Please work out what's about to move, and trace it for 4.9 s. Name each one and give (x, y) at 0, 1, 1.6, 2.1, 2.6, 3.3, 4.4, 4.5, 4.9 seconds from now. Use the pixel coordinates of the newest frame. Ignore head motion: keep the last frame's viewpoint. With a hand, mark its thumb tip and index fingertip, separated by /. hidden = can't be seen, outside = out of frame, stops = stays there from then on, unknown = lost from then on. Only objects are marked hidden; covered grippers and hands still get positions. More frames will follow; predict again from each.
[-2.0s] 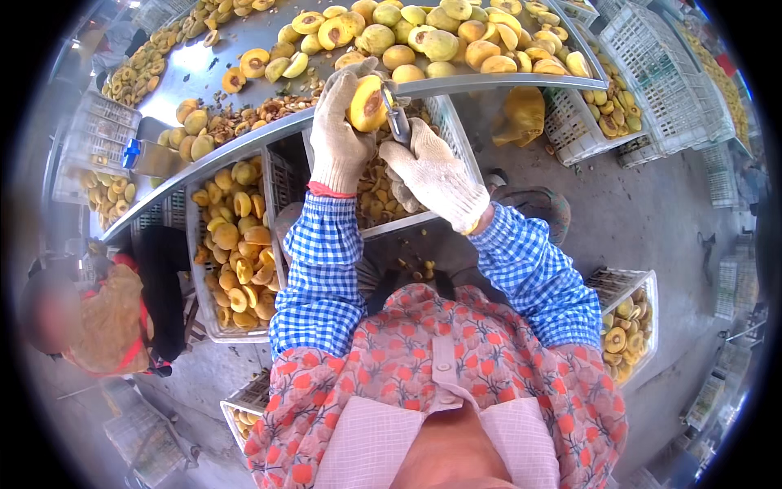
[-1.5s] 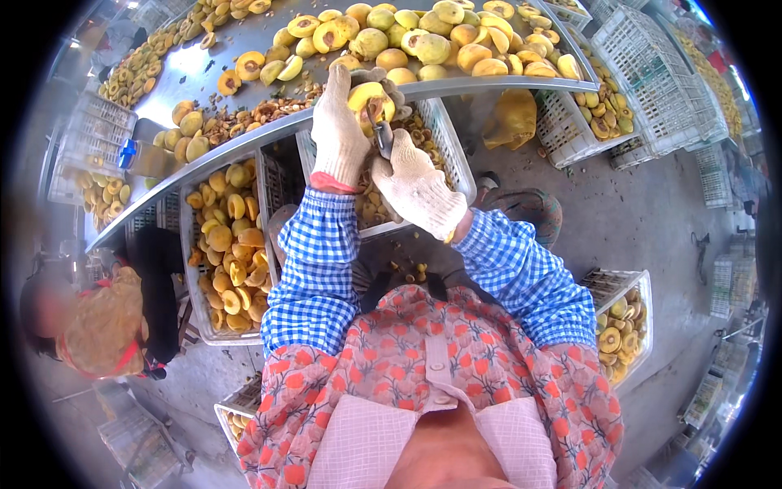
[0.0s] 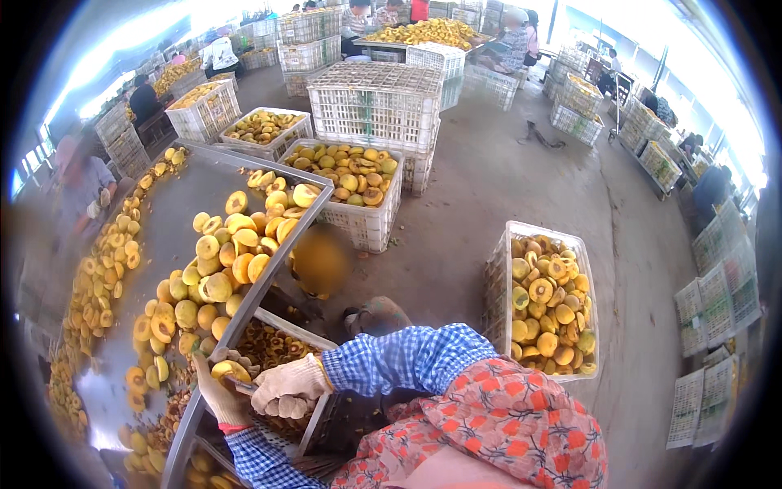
metal pitting knife: (244, 386) (231, 370) (229, 389) (245, 222) (214, 280) (248, 388) (242, 387) (243, 379) (203, 369)
yellow peach half: (230, 373) (225, 387) (230, 395) hidden hidden hidden hidden hidden hidden
yellow peach half: hidden hidden hidden hidden (220, 316) (227, 378) hidden hidden hidden
left hand: (192, 354)/(221, 353) (192, 391)/(206, 375) (204, 397)/(216, 382) outside (201, 357)/(209, 338) (195, 385)/(213, 363) (140, 389)/(125, 385) (141, 379)/(130, 375) (146, 388)/(142, 378)
right hand: (259, 408)/(272, 400) (239, 392)/(235, 382) (239, 402)/(235, 385) (242, 252)/(250, 237) (224, 294)/(229, 292) (264, 405)/(270, 397) (255, 400)/(261, 400) (256, 394)/(262, 394) (214, 388)/(221, 387)

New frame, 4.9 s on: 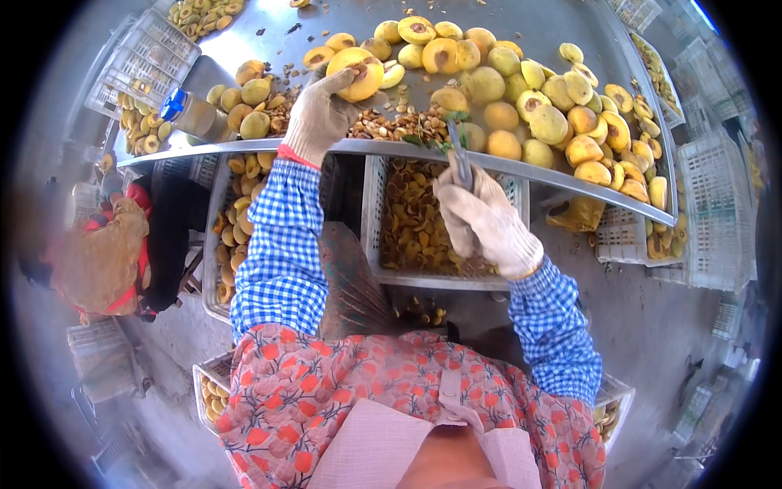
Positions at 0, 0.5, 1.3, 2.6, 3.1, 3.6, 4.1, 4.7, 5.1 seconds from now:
metal pitting knife: (459, 161) (418, 156) (361, 89) (371, 101) (436, 136) (469, 166) (455, 194) (458, 220) (454, 224)
yellow peach half: (356, 75) (392, 114) (344, 67) (347, 91) (390, 114) (441, 127) (452, 144) (447, 159) (447, 163)
left hand: (348, 74)/(354, 59) (396, 124)/(370, 85) (326, 47)/(331, 56) (353, 91)/(321, 64) (383, 128)/(359, 77) (437, 117)/(419, 85) (439, 97)/(443, 99) (450, 102)/(435, 105) (432, 121)/(429, 120)
right hand: (444, 193)/(446, 195) (419, 181)/(434, 160) (371, 110)/(381, 101) (363, 130)/(379, 130) (420, 173)/(428, 174) (455, 199)/(469, 191) (435, 221)/(447, 212) (446, 246)/(452, 257) (444, 244)/(442, 258)

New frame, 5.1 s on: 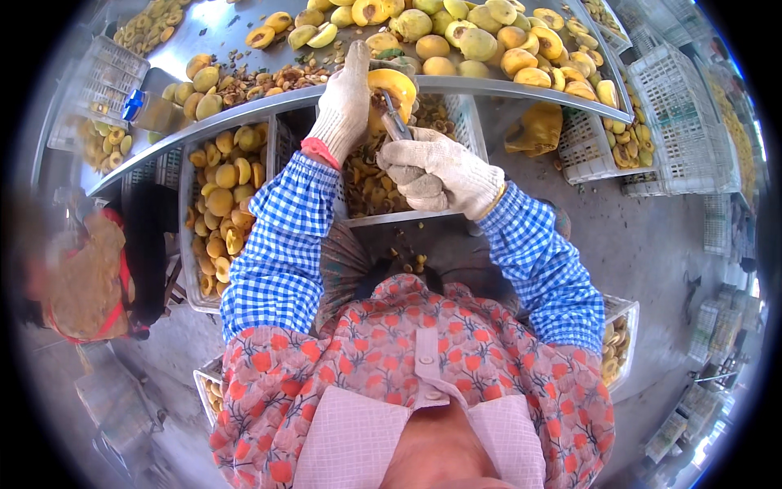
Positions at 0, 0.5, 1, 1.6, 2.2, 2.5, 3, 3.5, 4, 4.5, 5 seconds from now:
metal pitting knife: (395, 123) (391, 137) (414, 147) (447, 64) (350, 57) (357, 76) (364, 73) (367, 82) (424, 183) (432, 173) (416, 125)
yellow peach half: (390, 98) (400, 106) (243, 195) hidden hidden hidden hidden hidden hidden hidden hidden
yellow peach half: (260, 37) (260, 37) (260, 37) (266, 40) (330, 37) (348, 48) (357, 37) (368, 58) (253, 137) hidden hidden
greenish-yellow peach half: (302, 37) (302, 37) (302, 37) (302, 37) (302, 37) (302, 37) (302, 37) (302, 37) (302, 37) (303, 37) (336, 59)
left hand: (364, 56)/(364, 61) (357, 63)/(402, 72) (213, 165)/(232, 155) (262, 37)/(248, 35) (322, 29)/(321, 19) (345, 66)/(317, 21) (343, 20)/(328, 9) (363, 41)/(351, 25) (266, 117)/(244, 101) (299, 51)/(307, 26) (312, 46)/(341, 40)
right hand: (390, 144)/(391, 159) (392, 155)/(385, 169) (411, 172)/(422, 181) (437, 84)/(436, 87) (351, 90)/(351, 77) (353, 107)/(362, 87) (353, 100)/(371, 81) (361, 113)/(372, 120) (430, 189)/(429, 181) (435, 181)/(445, 172) (419, 150)/(423, 132)

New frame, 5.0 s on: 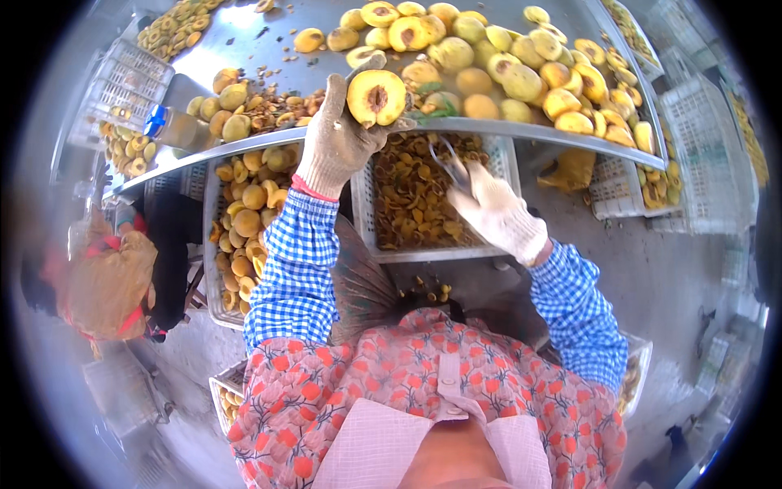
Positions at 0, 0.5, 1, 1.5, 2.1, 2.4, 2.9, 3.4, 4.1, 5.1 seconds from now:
metal pitting knife: (456, 171) (435, 152) (441, 177) (452, 187) (437, 190) (474, 195) (387, 90) (406, 140) (415, 174) (463, 205)
greenish-yellow peach half: (376, 98) (422, 118) (444, 136) (448, 135) hidden hidden hidden hidden hidden hidden
orange-yellow peach half: (309, 40) (309, 40) (309, 40) (309, 40) (309, 40) (314, 40) (349, 62) (390, 105) (406, 128) hidden
left hand: (350, 82)/(381, 73) (405, 103)/(382, 76) (428, 85)/(457, 106) (452, 103)/(456, 107) (295, 69)/(279, 62) (322, 45)/(316, 29) (355, 74)/(331, 42) (374, 122)/(356, 61) (377, 73)/(420, 85) (355, 55)/(331, 54)
right hand: (457, 199)/(462, 179) (420, 188)/(431, 181) (422, 210)/(428, 220) (444, 216)/(443, 225) (438, 220)/(448, 221) (468, 216)/(480, 230) (377, 129)/(390, 124) (394, 181)/(405, 176) (400, 212)/(423, 224) (454, 232)/(468, 236)

